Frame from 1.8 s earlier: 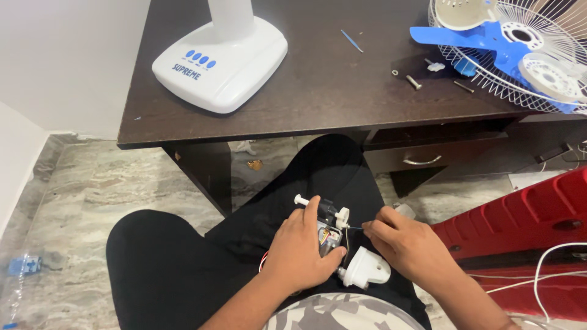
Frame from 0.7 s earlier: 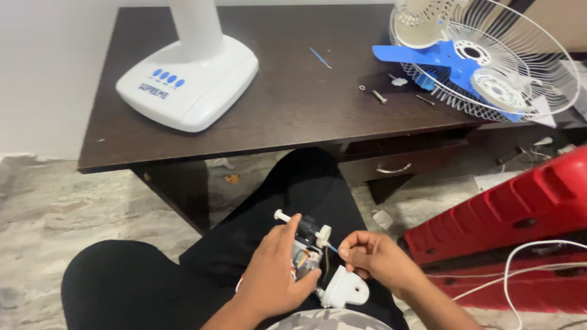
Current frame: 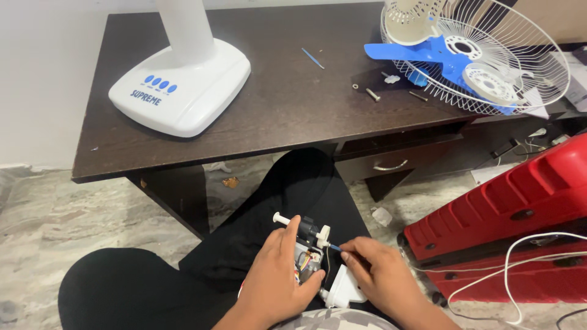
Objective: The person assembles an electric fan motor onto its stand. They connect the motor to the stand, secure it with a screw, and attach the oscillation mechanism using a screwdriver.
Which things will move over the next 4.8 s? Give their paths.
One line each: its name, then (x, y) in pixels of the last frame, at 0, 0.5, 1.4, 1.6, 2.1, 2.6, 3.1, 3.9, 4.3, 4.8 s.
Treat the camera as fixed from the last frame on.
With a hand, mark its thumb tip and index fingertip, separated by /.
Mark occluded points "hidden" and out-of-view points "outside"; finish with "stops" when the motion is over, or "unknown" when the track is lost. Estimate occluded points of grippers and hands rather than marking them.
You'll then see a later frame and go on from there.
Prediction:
grey fan motor with white bracket: (307, 258) (313, 261) (318, 263) (303, 250) (283, 238) (269, 243) (268, 274) (322, 264) (330, 251) (334, 259)
small blue screwdriver: (336, 248) (342, 251) (348, 257) (335, 260) (326, 247) (317, 234) hidden hidden hidden hidden
left hand: (320, 274)/(294, 218) (327, 288)/(307, 222) (326, 292)/(313, 222) (318, 265)/(299, 216) (290, 233)/(268, 208) (284, 230)/(268, 211) (304, 236)/(306, 243) (232, 206)/(251, 215) (324, 260)/(298, 240) (347, 288)/(313, 233)
right hand: (344, 257)/(345, 251) (349, 249)/(352, 253) (346, 249)/(350, 254) (336, 254)/(339, 258) (344, 239)/(335, 239) (308, 257)/(303, 231) (338, 253)/(332, 236) (376, 226)/(366, 225) (381, 227)/(371, 235) (388, 232)/(380, 243)

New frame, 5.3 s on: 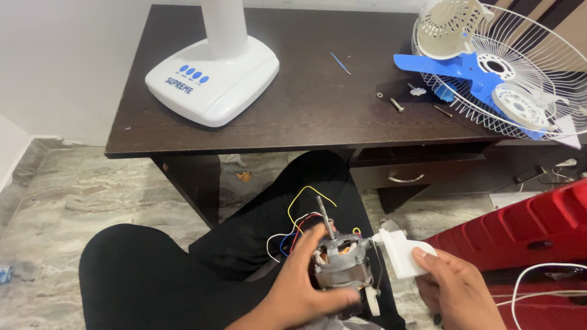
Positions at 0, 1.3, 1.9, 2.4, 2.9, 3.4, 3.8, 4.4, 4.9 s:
grey fan motor with white bracket: (341, 264) (320, 257) (301, 248) (287, 232) (287, 233) (288, 230) (288, 232) stops
small blue screwdriver: hidden hidden hidden (346, 248) (326, 268) (321, 266) stops
left hand: (351, 299)/(330, 227) (339, 293)/(320, 231) (296, 239)/(307, 236) (279, 223)/(287, 216) (275, 221)/(293, 213) (273, 218)/(290, 216) (282, 223)/(293, 211) (297, 237)/(300, 210) (290, 226)/(296, 211)
right hand: (418, 250)/(404, 261) (397, 261)/(384, 256) (375, 230)/(370, 256) (352, 265)/(353, 233) (332, 276)/(334, 268) (330, 276)/(332, 265) (330, 274)/(328, 267) (336, 270)/(329, 275) (331, 272)/(330, 265)

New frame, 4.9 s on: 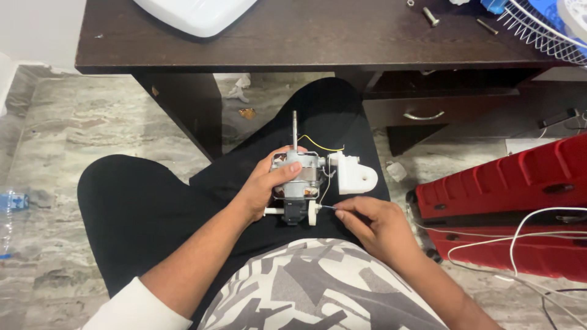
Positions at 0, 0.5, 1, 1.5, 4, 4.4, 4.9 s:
grey fan motor with white bracket: (296, 177) (299, 177) (298, 177) (286, 166) hidden (18, 51) hidden
small blue screwdriver: (331, 208) (331, 207) (333, 207) (346, 203) (362, 55) stops
white fan stand with blue buttons: (196, 14) (196, 14) (196, 14) hidden outside (259, 14) outside
left hand: (297, 165)/(304, 152) (304, 174)/(305, 149) (306, 178)/(303, 150) (271, 147)/(284, 151) (112, 101)/(143, 89) outside unknown
right hand: (341, 214)/(340, 207) (342, 211)/(338, 207) (345, 207)/(338, 214) (359, 207)/(350, 202) (208, 4)/outside (250, 43)/(270, 2) outside

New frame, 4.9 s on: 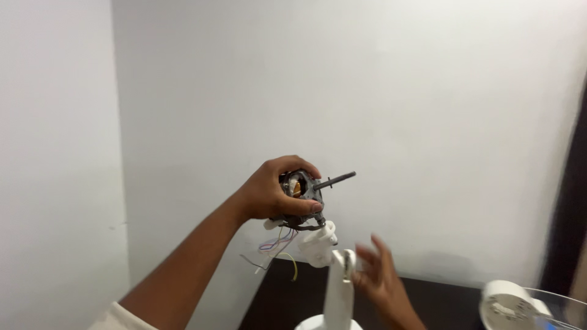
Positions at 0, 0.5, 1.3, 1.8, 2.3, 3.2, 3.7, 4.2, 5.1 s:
grey fan motor with white bracket: (296, 194) (357, 180) (362, 196) (340, 195) (348, 201) (350, 205) (352, 206) (357, 206) (359, 206)
white fan stand with blue buttons: (338, 303) (338, 303) (327, 309) (330, 317) (329, 318) (324, 307) (324, 302) (327, 299) (327, 297)
left hand: (318, 210)/(317, 182) (373, 208)/(378, 176) (355, 278)/(341, 257) (355, 259)/(335, 251) (360, 270)/(324, 246) (339, 229)/(349, 239) (332, 223)/(354, 236) (333, 227)/(355, 240) (332, 230)/(356, 243)
right hand: (354, 274)/(372, 241) (342, 200)/(351, 177) (340, 202)/(388, 184) (322, 208)/(363, 176) (331, 214)/(365, 182) (342, 215)/(369, 190) (350, 210)/(358, 196) (362, 210)/(361, 197) (370, 211)/(351, 204)

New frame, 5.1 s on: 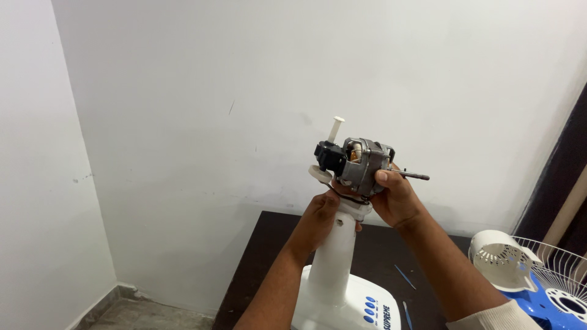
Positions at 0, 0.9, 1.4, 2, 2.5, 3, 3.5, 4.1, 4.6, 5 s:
grey fan motor with white bracket: (364, 166) (363, 168) (356, 163) (366, 167) (363, 162) (359, 153) (350, 148) stops
left hand: (332, 195)/(357, 206) (330, 194)/(358, 201) (332, 196)/(354, 195) (340, 195)/(353, 197) (337, 190)/(343, 199) (340, 181)/(338, 186) (335, 177)/(335, 184) (341, 176)/(348, 183) (339, 183)/(350, 190) (339, 185)/(351, 191)
right hand: (379, 172)/(353, 162) (384, 177)/(354, 167) (362, 173)/(361, 151) (362, 182)/(392, 146) (330, 253)/(376, 212) (313, 257)/(340, 229) (323, 250)/(342, 221) (347, 148)/(370, 124) (347, 152)/(366, 124) (347, 155)/(365, 124)

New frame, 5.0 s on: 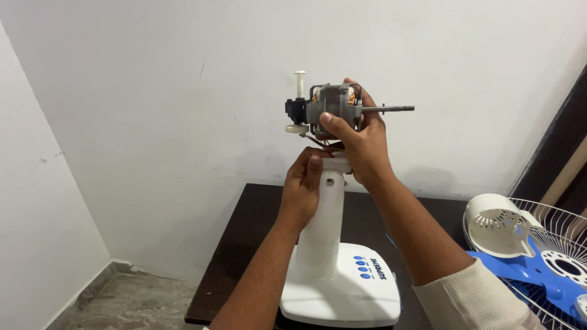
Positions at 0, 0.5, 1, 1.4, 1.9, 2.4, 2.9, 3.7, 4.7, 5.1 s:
grey fan motor with white bracket: (333, 110) (328, 107) (342, 108) (335, 109) (335, 111) (328, 124) (316, 119) (310, 118) (312, 119) (316, 116)
white fan stand with blue buttons: (319, 251) (321, 249) (318, 246) (326, 250) (321, 247) (321, 252) (325, 235) (331, 238) (329, 244) (334, 253)
left hand: (317, 155)/(333, 161) (351, 194)/(329, 162) (343, 187)/(335, 155) (355, 192)/(328, 154) (316, 136)/(348, 162) (346, 174)/(350, 176) (347, 165)/(352, 159) (347, 160)/(350, 154) (349, 162)/(352, 158) (353, 163)/(355, 159)
right hand: (325, 119)/(348, 84) (322, 119)/(346, 85) (339, 114)/(359, 94) (334, 115)/(350, 92) (335, 121)/(355, 94) (330, 141)/(351, 106) (299, 245)/(323, 212) (300, 244)/(321, 218) (300, 255)/(327, 215) (440, 285)/(450, 277)

